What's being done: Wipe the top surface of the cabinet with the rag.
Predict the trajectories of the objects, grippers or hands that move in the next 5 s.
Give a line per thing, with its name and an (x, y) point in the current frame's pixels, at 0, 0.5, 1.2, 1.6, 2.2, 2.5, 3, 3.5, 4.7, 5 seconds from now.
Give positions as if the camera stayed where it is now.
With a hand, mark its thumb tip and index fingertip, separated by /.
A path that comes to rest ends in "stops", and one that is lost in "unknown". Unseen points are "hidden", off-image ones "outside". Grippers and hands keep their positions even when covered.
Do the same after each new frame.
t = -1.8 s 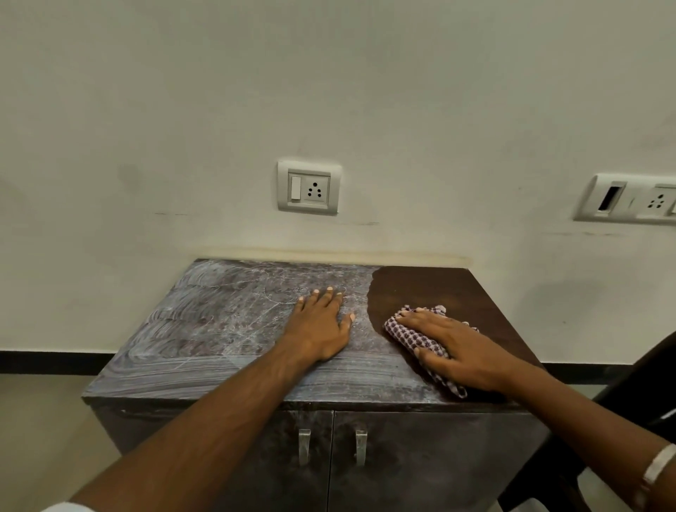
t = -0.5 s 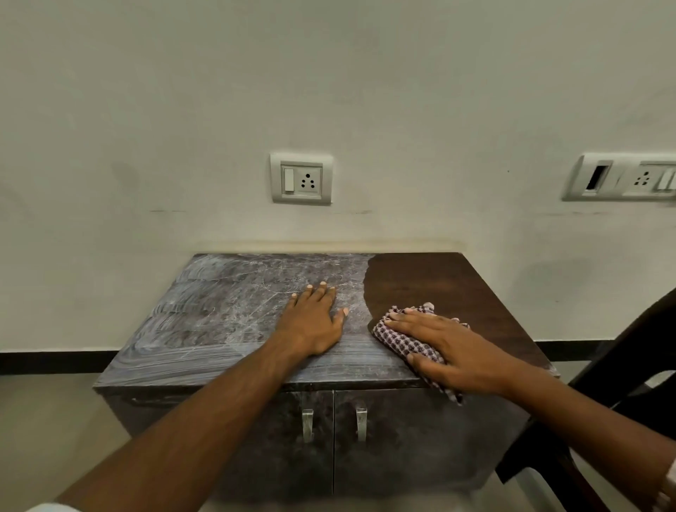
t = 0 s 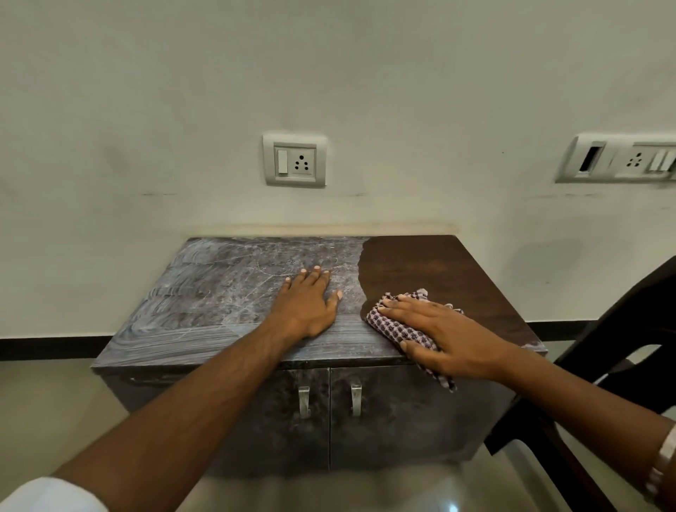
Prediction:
purple and white checkered rag: (410, 331) (395, 334) (372, 325) (371, 313) (371, 312) (369, 296) (368, 290) (367, 279) (370, 263) (362, 266)
left hand: (339, 290)/(326, 265) (334, 292)/(322, 267) (326, 290)/(315, 266) (327, 288)/(316, 264) (329, 283)/(316, 260) (327, 281)/(317, 258) (325, 277)/(315, 255) (325, 273)/(315, 253) (328, 264)/(318, 246) (328, 262)/(318, 243)
right hand: (404, 341)/(383, 304) (390, 345)/(369, 308) (363, 335)/(345, 299) (361, 321)/(345, 287) (363, 319)/(346, 286) (357, 300)/(345, 270) (355, 291)/(345, 263) (352, 282)/(344, 255) (362, 262)/(355, 240) (352, 266)/(345, 243)

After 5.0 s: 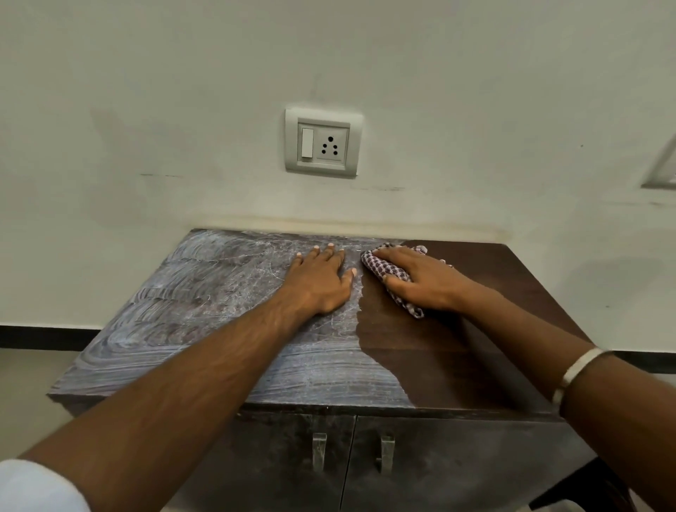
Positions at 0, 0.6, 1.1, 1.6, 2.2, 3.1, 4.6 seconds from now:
purple and white checkered rag: (396, 277) (404, 269) (395, 261) (396, 260) (384, 259) (360, 263) (367, 289)
left hand: (354, 269)/(342, 245) (353, 264)/(344, 241) (351, 263)/(340, 240) (352, 261)/(341, 239) (342, 260)/(332, 239) (322, 264)/(312, 241) (314, 281)/(305, 253)
right hand: (385, 276)/(376, 247) (390, 266)/(385, 240) (378, 251)/(384, 229) (378, 247)/(390, 228) (366, 249)/(374, 227) (344, 260)/(343, 236) (348, 288)/(341, 255)

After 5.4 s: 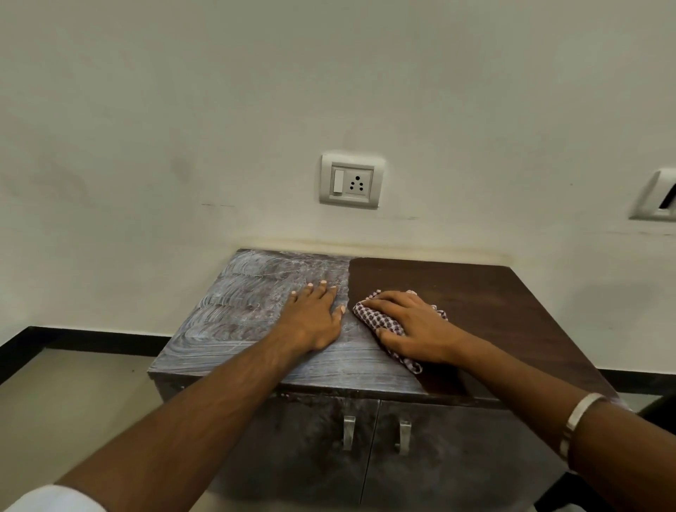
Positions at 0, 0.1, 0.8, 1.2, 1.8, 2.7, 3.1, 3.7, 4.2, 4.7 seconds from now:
purple and white checkered rag: (392, 327) (393, 323) (387, 347) (389, 350) (392, 370) (368, 372) (364, 369) (367, 373) (363, 373) (351, 369)
left hand: (343, 305)/(334, 281) (342, 306)/(333, 282) (339, 309)/(330, 285) (338, 312)/(329, 287) (332, 316)/(325, 290) (320, 316)/(314, 290) (319, 315)/(313, 289) (315, 314)/(308, 288) (305, 310)/(302, 287) (291, 311)/(288, 288)
right hand: (378, 329)/(364, 298) (377, 325)/(366, 294) (369, 352)/(354, 314) (371, 353)/(357, 315) (378, 376)/(358, 335) (353, 379)/(333, 339) (348, 375)/(328, 335) (355, 380)/(334, 341) (351, 382)/(330, 343) (338, 376)/(318, 338)

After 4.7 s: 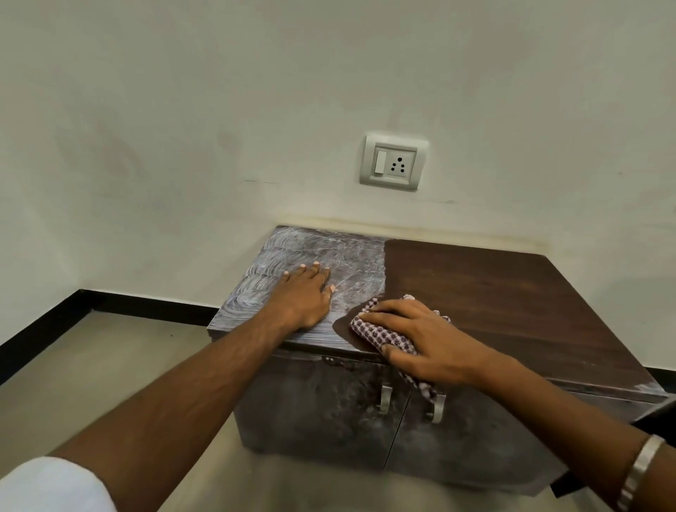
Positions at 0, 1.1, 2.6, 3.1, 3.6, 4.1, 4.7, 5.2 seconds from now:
purple and white checkered rag: (394, 339) (384, 316) (395, 286) (392, 278) (394, 267) (391, 264) (381, 254) (379, 253)
left hand: (332, 285)/(328, 263) (333, 278)/(329, 257) (343, 264)/(338, 246) (346, 260)/(341, 243) (347, 257)/(343, 240) (347, 252)/(343, 237) (345, 249)/(340, 234) (342, 248)/(338, 234)
right hand: (382, 344)/(362, 308) (370, 318)/(355, 287) (383, 286)/(372, 261) (380, 275)/(371, 253) (379, 265)/(374, 244) (378, 261)/(372, 239) (364, 245)/(369, 229) (363, 240)/(372, 225)

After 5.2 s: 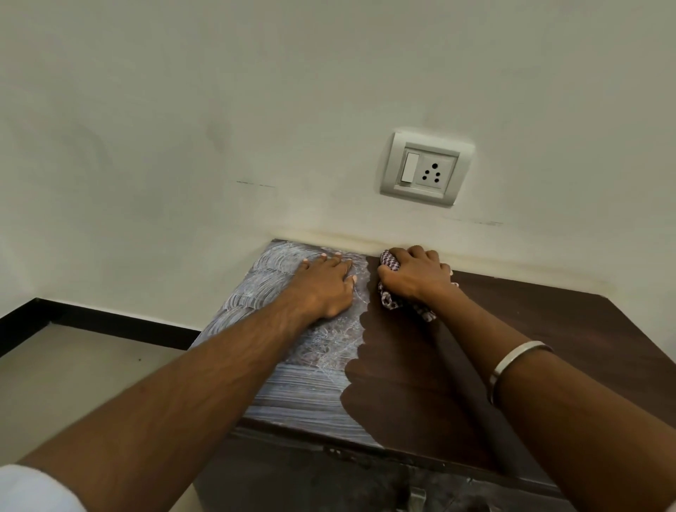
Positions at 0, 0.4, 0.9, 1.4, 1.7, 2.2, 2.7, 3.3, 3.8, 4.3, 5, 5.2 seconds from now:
purple and white checkered rag: (400, 282) (401, 282) (380, 279) (373, 283) (378, 296) (380, 312) (377, 321) (371, 343) (364, 364) (365, 393) (374, 426) (352, 421)
left hand: (354, 275)/(349, 255) (348, 275)/(344, 254) (333, 276)/(329, 255) (318, 279)/(316, 255) (316, 283)/(314, 259) (315, 291)/(312, 264) (311, 300)/(308, 272) (306, 308)/(303, 279) (301, 318)/(298, 284) (296, 331)/(293, 295) (286, 343)/(286, 305) (281, 345)/(281, 305)
right hand: (381, 265)/(392, 246) (382, 269)/(392, 248) (360, 267)/(366, 244) (351, 273)/(353, 248) (357, 289)/(355, 261) (358, 305)/(356, 273) (354, 314)/(350, 281) (345, 336)/(339, 297) (337, 363)/(327, 317) (339, 396)/(324, 340) (346, 425)/(330, 362) (318, 422)/(304, 358)

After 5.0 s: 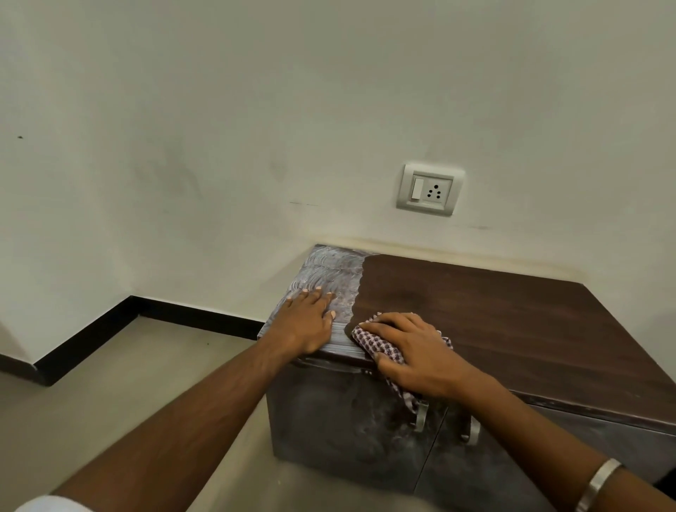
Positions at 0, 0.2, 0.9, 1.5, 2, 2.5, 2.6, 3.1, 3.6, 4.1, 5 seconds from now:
purple and white checkered rag: (392, 354) (378, 350) (367, 358) (353, 348) (352, 335) (358, 324) (363, 324) (373, 310) (374, 295) (370, 288) (369, 284)
left hand: (334, 309)/(331, 287) (330, 311)/(328, 287) (312, 309)/(310, 286) (310, 306)/(308, 285) (310, 301)/(309, 282) (314, 295)/(312, 276) (315, 294)/(313, 276) (319, 289)/(317, 271) (324, 283)/(322, 266) (327, 277)/(326, 262) (329, 273)/(327, 258)
right hand: (375, 351)/(363, 317) (357, 348)/(347, 315) (354, 356)/(339, 323) (336, 342)/(323, 313) (338, 331)/(325, 305) (343, 321)/(331, 297) (352, 321)/(339, 297) (361, 304)/(351, 284) (359, 289)/(353, 271) (354, 283)/(348, 264) (355, 279)/(351, 261)

